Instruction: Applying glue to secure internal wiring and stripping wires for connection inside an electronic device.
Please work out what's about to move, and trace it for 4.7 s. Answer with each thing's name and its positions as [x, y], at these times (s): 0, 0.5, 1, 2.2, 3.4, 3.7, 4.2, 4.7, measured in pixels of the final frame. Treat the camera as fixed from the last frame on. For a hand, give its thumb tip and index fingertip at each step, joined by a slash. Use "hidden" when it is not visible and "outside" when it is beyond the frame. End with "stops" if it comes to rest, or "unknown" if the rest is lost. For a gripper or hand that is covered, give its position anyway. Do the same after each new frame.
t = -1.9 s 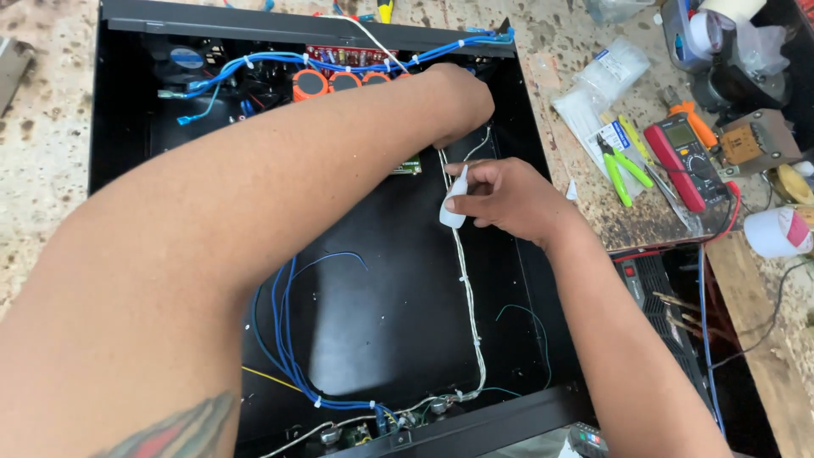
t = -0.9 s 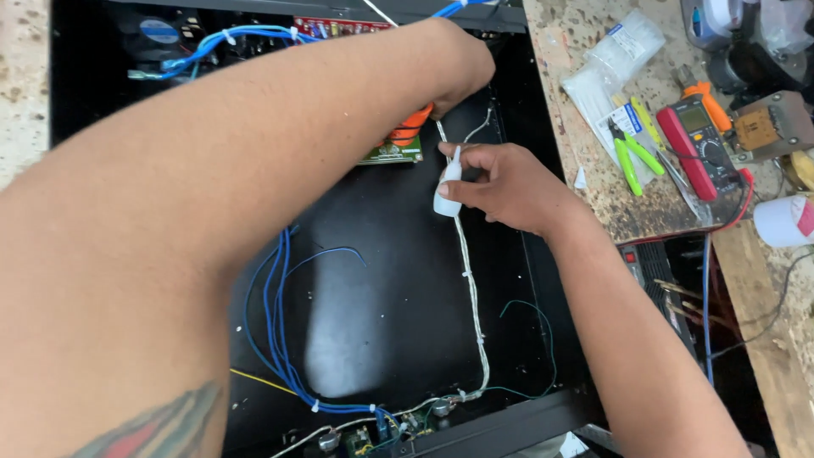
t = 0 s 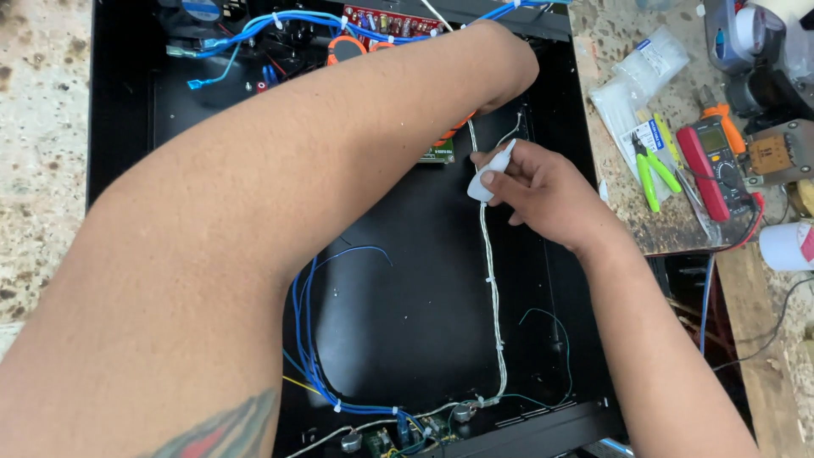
small white glue bottle: [490, 176] [489, 177] [490, 175] [500, 151] [499, 157] [516, 145] [705, 81] [645, 139]
right hand: [487, 176]/[487, 177] [484, 179]/[486, 183] [489, 177]/[481, 171] [497, 157]/[498, 154] [497, 162]/[493, 165] [515, 149]/[515, 143] [694, 83]/[702, 75] [632, 143]/[653, 148]

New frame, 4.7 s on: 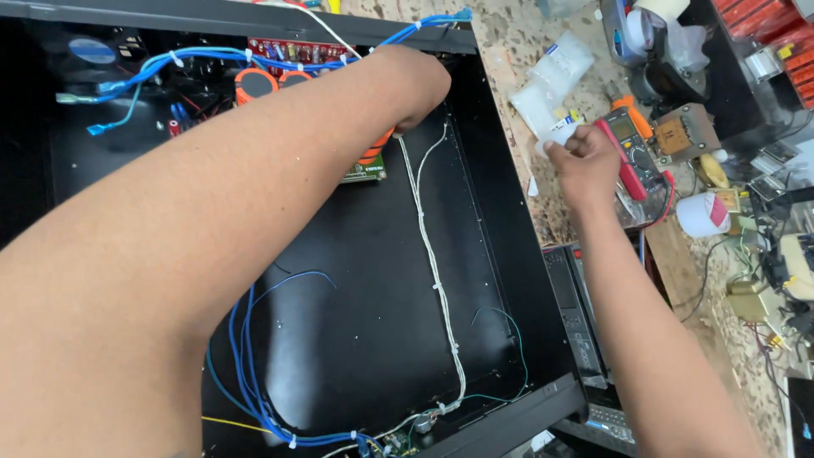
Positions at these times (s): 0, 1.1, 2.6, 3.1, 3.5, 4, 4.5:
small white paper scrap: [533, 187] hidden [569, 110] hidden hidden hidden hidden
left hand: [391, 131]/[404, 112] [387, 124]/[404, 113] [388, 126]/[406, 112] [395, 116]/[402, 115] [396, 109]/[398, 113] [437, 108]/[447, 130] [388, 181]/[455, 131]
right hand: [547, 141]/[566, 143] [529, 186]/[531, 187] [569, 115]/[564, 120] [624, 110]/[634, 98] [742, 343]/[696, 358] [576, 376]/[571, 359] [578, 376]/[578, 362]

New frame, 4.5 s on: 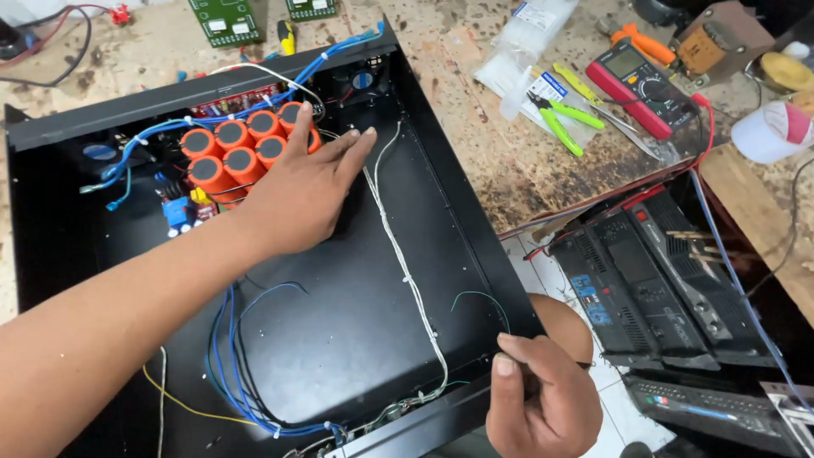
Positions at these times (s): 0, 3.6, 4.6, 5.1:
right hand: [506, 353]/[508, 338] [463, 324]/[469, 306] [436, 366]/[429, 324] [287, 409]/[290, 404]

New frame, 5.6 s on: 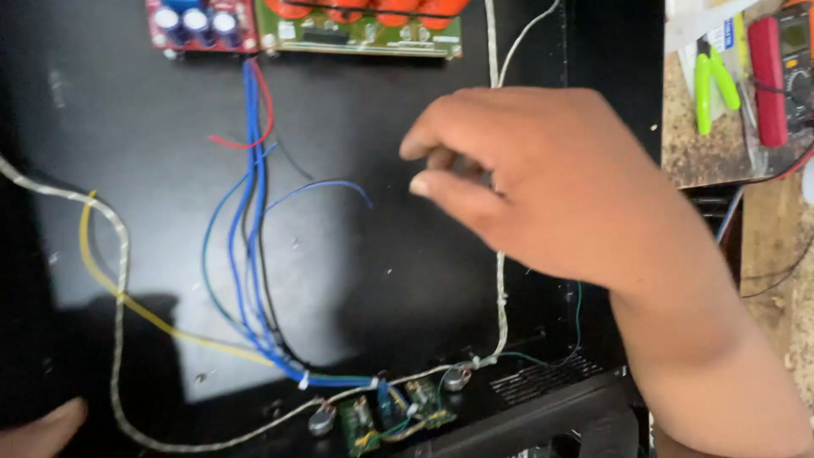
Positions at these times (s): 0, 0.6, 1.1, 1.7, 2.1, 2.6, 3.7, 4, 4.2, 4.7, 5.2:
thin blue wire: [293, 193] [293, 193] [305, 242] [291, 255] [288, 231] [285, 216] hidden hidden hidden [314, 231] [302, 236]
blue and green twin wire: [206, 248] [206, 248] [206, 248] [206, 248] [268, 177] [266, 197] hidden hidden hidden [302, 237] [300, 256]
left hand: [135, 437]/[161, 390] outside/[112, 407] [117, 441]/[119, 397] [258, 299]/[208, 326] [247, 306]/[215, 319] [244, 308]/[209, 322] [260, 318]/[231, 298] [268, 322]/[244, 305] [251, 318]/[228, 298] [258, 272]/[217, 233] [308, 277]/[302, 333]
right hand: [426, 184]/[416, 161] [335, 214]/[322, 168] [372, 158]/[355, 154] [356, 153]/[340, 149] [363, 189]/[356, 191] [328, 175]/[317, 167] unknown

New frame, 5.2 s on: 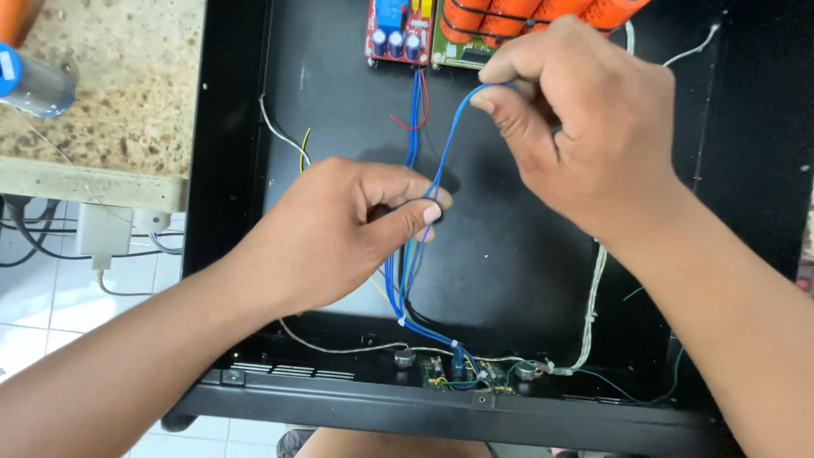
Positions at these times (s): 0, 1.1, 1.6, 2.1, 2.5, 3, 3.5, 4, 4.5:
thin blue wire: [440, 172] [439, 152] hidden hidden hidden hidden hidden hidden hidden
blue and green twin wire: [434, 188] [405, 194] [402, 200] [428, 191] [426, 178] [425, 179] [424, 186] stops
left hand: [437, 202]/[421, 246] [404, 146]/[422, 159] [403, 159]/[422, 174] [413, 151]/[425, 146] [417, 165]/[420, 168] [409, 186]/[405, 193] [419, 189]/[411, 206] [406, 204]/[407, 211] [419, 199]/[410, 208]
right hand: [481, 93]/[494, 80] [464, 124]/[453, 105] [416, 198]/[413, 188] [438, 167]/[449, 126] [432, 174]/[443, 169] [427, 191]/[436, 177] [429, 204]/[435, 183] [420, 206]/[425, 200] [425, 203]/[433, 193]

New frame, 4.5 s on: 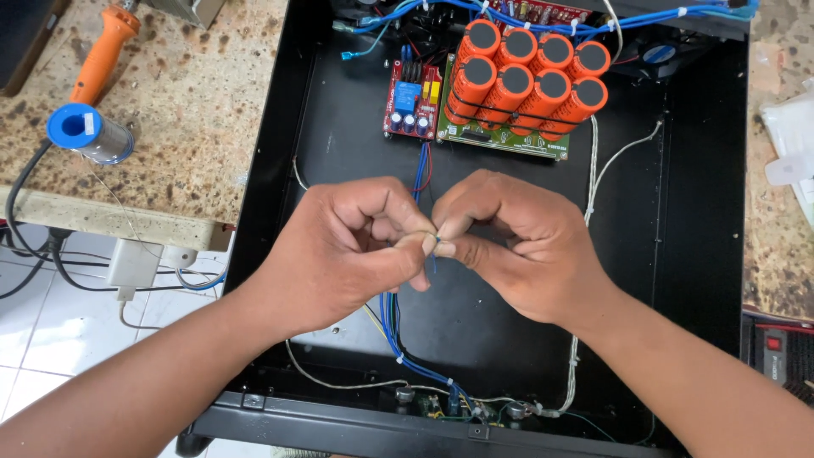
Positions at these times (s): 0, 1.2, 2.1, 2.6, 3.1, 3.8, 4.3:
blue and green twin wire: [434, 239] [425, 246] [417, 209] [406, 265] [390, 310] [403, 304] [424, 315]
left hand: [433, 245]/[426, 251] [417, 259]/[414, 259] [370, 220]/[360, 221] [253, 315]/[239, 320] [182, 414]/[168, 422] [344, 226]/[355, 203] [394, 316]/[392, 315]
right hand: [438, 247]/[445, 240] [432, 252]/[440, 253] [453, 209]/[462, 215] [507, 226]/[508, 221] [534, 224]/[528, 218] [500, 254]/[503, 249] [498, 239]/[504, 230]

